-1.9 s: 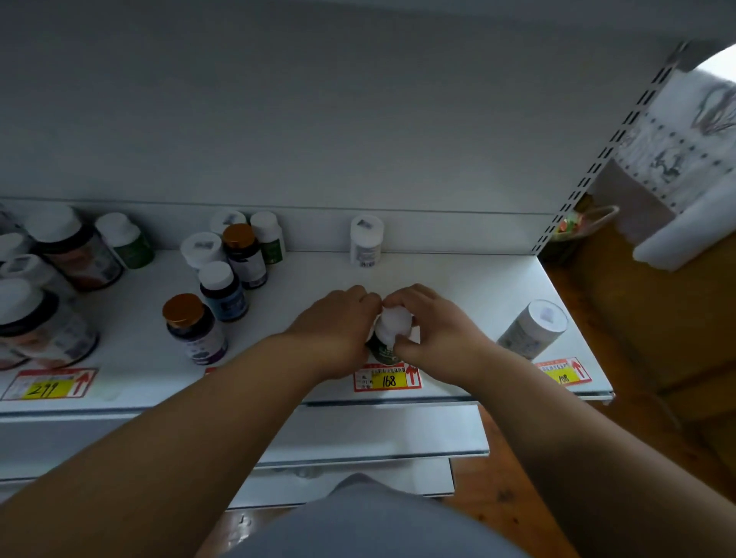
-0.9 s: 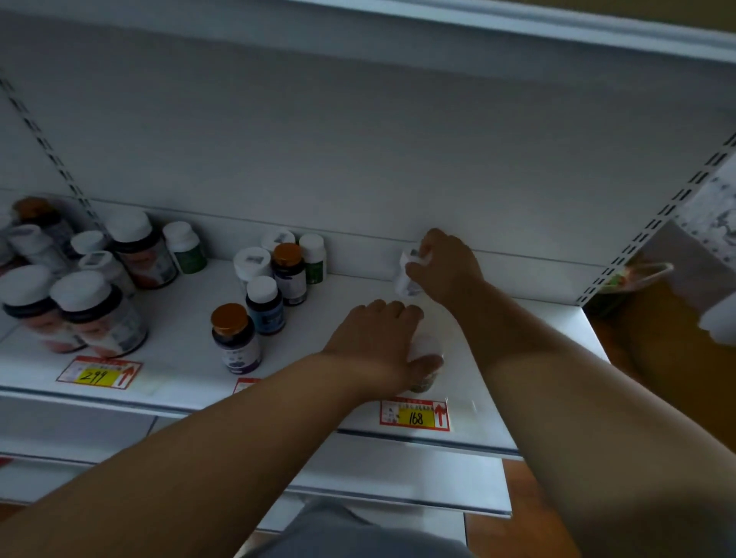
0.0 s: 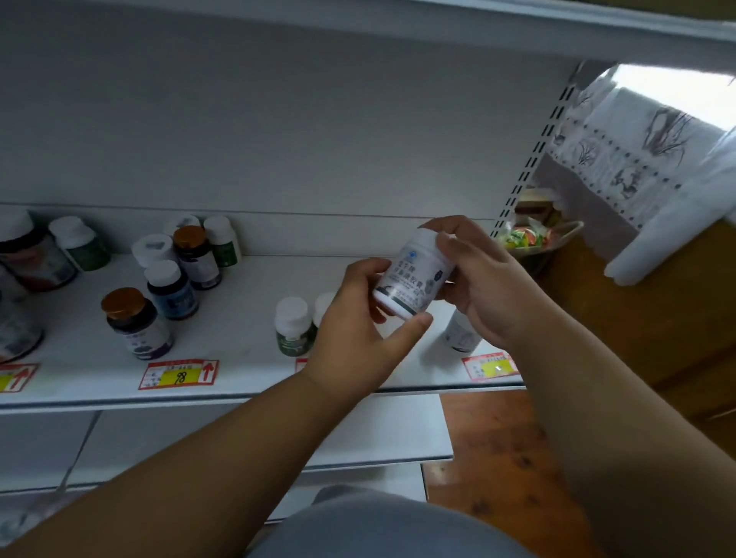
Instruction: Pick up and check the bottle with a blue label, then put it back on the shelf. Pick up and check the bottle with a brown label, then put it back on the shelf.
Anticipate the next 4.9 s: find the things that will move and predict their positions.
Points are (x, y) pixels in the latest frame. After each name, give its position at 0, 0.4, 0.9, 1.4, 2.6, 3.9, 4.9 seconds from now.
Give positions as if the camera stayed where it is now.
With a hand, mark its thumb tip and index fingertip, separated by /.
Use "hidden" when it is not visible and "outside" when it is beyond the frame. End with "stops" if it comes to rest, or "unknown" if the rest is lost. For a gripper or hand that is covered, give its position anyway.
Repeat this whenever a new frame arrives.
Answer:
white bottle with grey print: (414, 274) (521, 318) (522, 327) (516, 323) hidden hidden hidden
dark bottle with blue label: (171, 290) (171, 290) (171, 290) (171, 290) (171, 290) outside outside
left hand: (431, 314)/(395, 266) (525, 362)/(475, 305) (472, 340)/(448, 298) (483, 334)/(463, 295) (96, 337)/(84, 310) outside outside
right hand: (434, 240)/(420, 241) (518, 290)/(516, 271) (516, 326)/(515, 300) (508, 328)/(507, 301) (145, 278)/(146, 258) unknown

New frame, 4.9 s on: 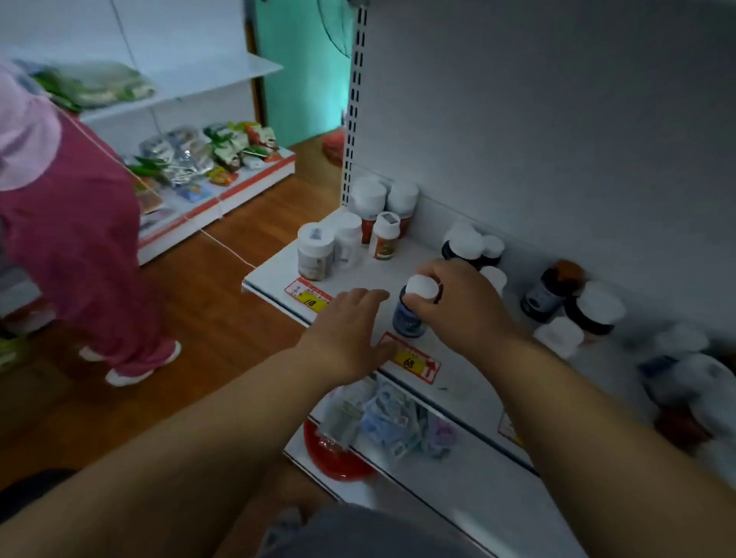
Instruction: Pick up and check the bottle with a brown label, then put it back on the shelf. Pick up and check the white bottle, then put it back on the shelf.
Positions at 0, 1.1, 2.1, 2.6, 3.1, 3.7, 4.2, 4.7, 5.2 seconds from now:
left hand: (400, 340)/(387, 288) (399, 342)/(405, 295) outside outside outside outside outside outside outside
right hand: (406, 298)/(417, 290) (451, 341)/(482, 314) outside outside outside outside outside outside outside

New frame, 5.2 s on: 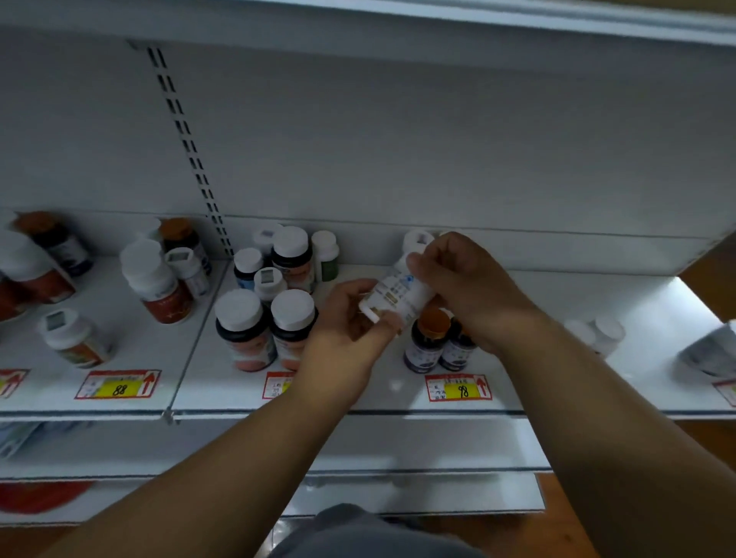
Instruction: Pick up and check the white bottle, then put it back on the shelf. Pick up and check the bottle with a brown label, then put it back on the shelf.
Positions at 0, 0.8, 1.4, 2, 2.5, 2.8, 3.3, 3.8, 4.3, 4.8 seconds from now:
white bottle with gold-trimmed label: (398, 295) outside outside outside outside outside outside outside hidden hidden
left hand: (395, 315)/(380, 289) outside outside outside outside outside outside outside outside (152, 313)/(177, 287)
right hand: (409, 256)/(423, 269) outside outside outside outside outside outside outside outside (172, 278)/(194, 268)

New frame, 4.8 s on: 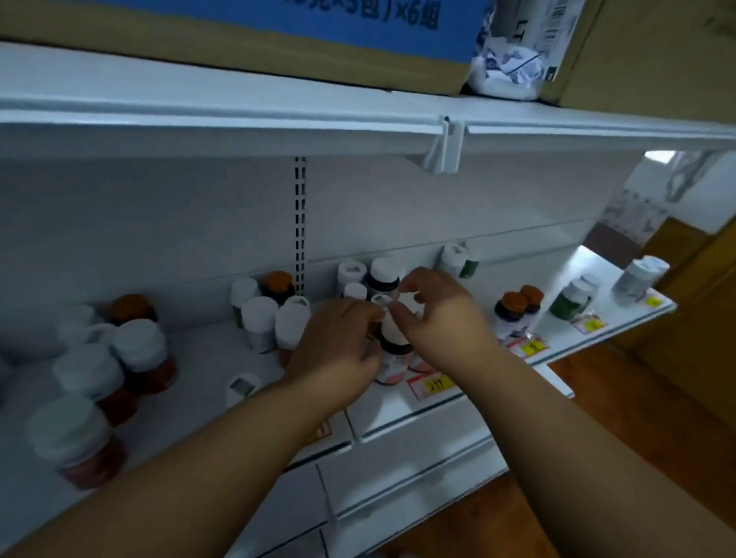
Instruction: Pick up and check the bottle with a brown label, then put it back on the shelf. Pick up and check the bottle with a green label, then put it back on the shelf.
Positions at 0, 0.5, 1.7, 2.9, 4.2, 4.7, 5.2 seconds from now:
small white bottle with brown label: hidden hidden (374, 356) (284, 396) (380, 356) stops
white bottle with green label: (470, 260) (470, 260) (470, 260) (470, 260) (476, 256) (589, 250) (617, 257)
left hand: (372, 340)/(381, 313) (384, 332)/(372, 312) (347, 373)/(332, 357) (273, 415)/(250, 377) (506, 275)/(485, 259) (602, 251)/(595, 255) (623, 279)/(591, 249)
right hand: (393, 303)/(401, 292) (372, 289)/(381, 291) (358, 336)/(353, 321) (296, 405)/(272, 380) (483, 248)/(486, 242) (610, 227)/(603, 223) (631, 248)/(622, 231)

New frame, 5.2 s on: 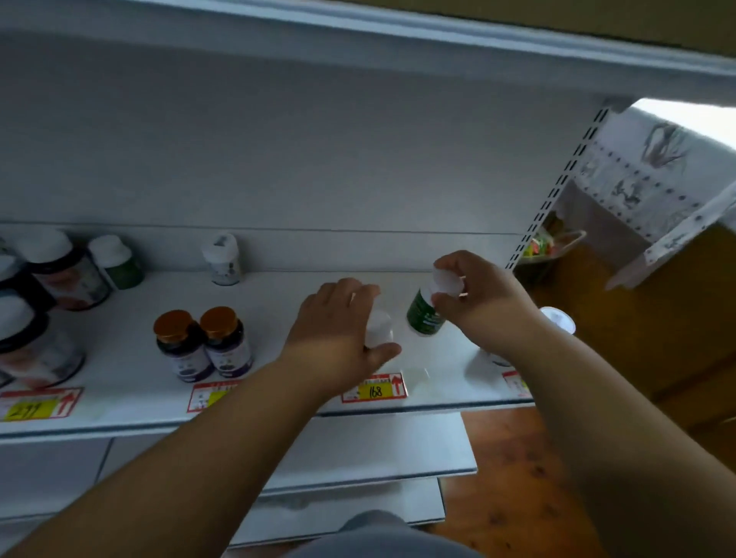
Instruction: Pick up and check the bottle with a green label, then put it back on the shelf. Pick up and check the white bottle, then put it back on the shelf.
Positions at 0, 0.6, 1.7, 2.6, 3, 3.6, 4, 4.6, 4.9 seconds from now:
white bottle with grey print: (555, 323) (555, 323) (555, 323) (555, 323) (546, 332) (532, 332) stops
white bottle with green label: (434, 304) (401, 342) hidden (404, 342) stops
white bottle with grey print: (223, 259) (223, 259) (211, 235) (607, 295) (554, 338) (556, 333) (566, 334) stops
left hand: (398, 342)/(376, 280) (388, 350)/(380, 300) (180, 253)/(180, 218) (583, 339)/(558, 280) (563, 335)/(545, 294) (561, 346)/(538, 289) (328, 343)/(307, 309) outside outside
right hand: (434, 292)/(435, 262) (398, 335)/(390, 298) (186, 195)/(207, 210) (632, 286)/(646, 256) (576, 337)/(573, 301) (568, 336)/(571, 286) (355, 307)/(342, 271) (9, 260)/(1, 241) (26, 268)/(34, 254)

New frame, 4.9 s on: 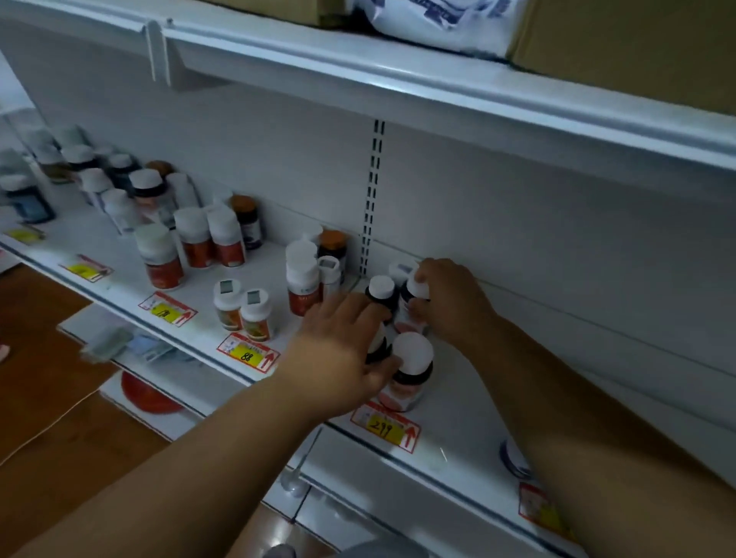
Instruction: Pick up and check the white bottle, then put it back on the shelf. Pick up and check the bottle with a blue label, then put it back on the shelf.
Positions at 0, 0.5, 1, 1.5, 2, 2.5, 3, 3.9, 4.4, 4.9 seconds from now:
large dark jar with pink label: (415, 303) (453, 380) (446, 398) stops
white bottle with green label: (448, 306) (448, 306) (448, 306) (444, 310) (409, 290) (459, 374) outside (698, 471) hidden hidden
left hand: (393, 359)/(376, 323) (403, 377)/(424, 322) (408, 377)/(427, 317) (403, 312)/(409, 289) (393, 304)/(401, 265) (424, 389)/(449, 373) outside outside (552, 441)/(564, 406) (326, 303)/(344, 286)
right hand: (415, 300)/(422, 288) (443, 357)/(468, 337) (436, 387)/(452, 343) (439, 310)/(446, 287) (423, 225)/(438, 276) (470, 330)/(478, 334) outside (717, 477)/(714, 449) (582, 369)/(579, 354) (369, 291)/(383, 292)

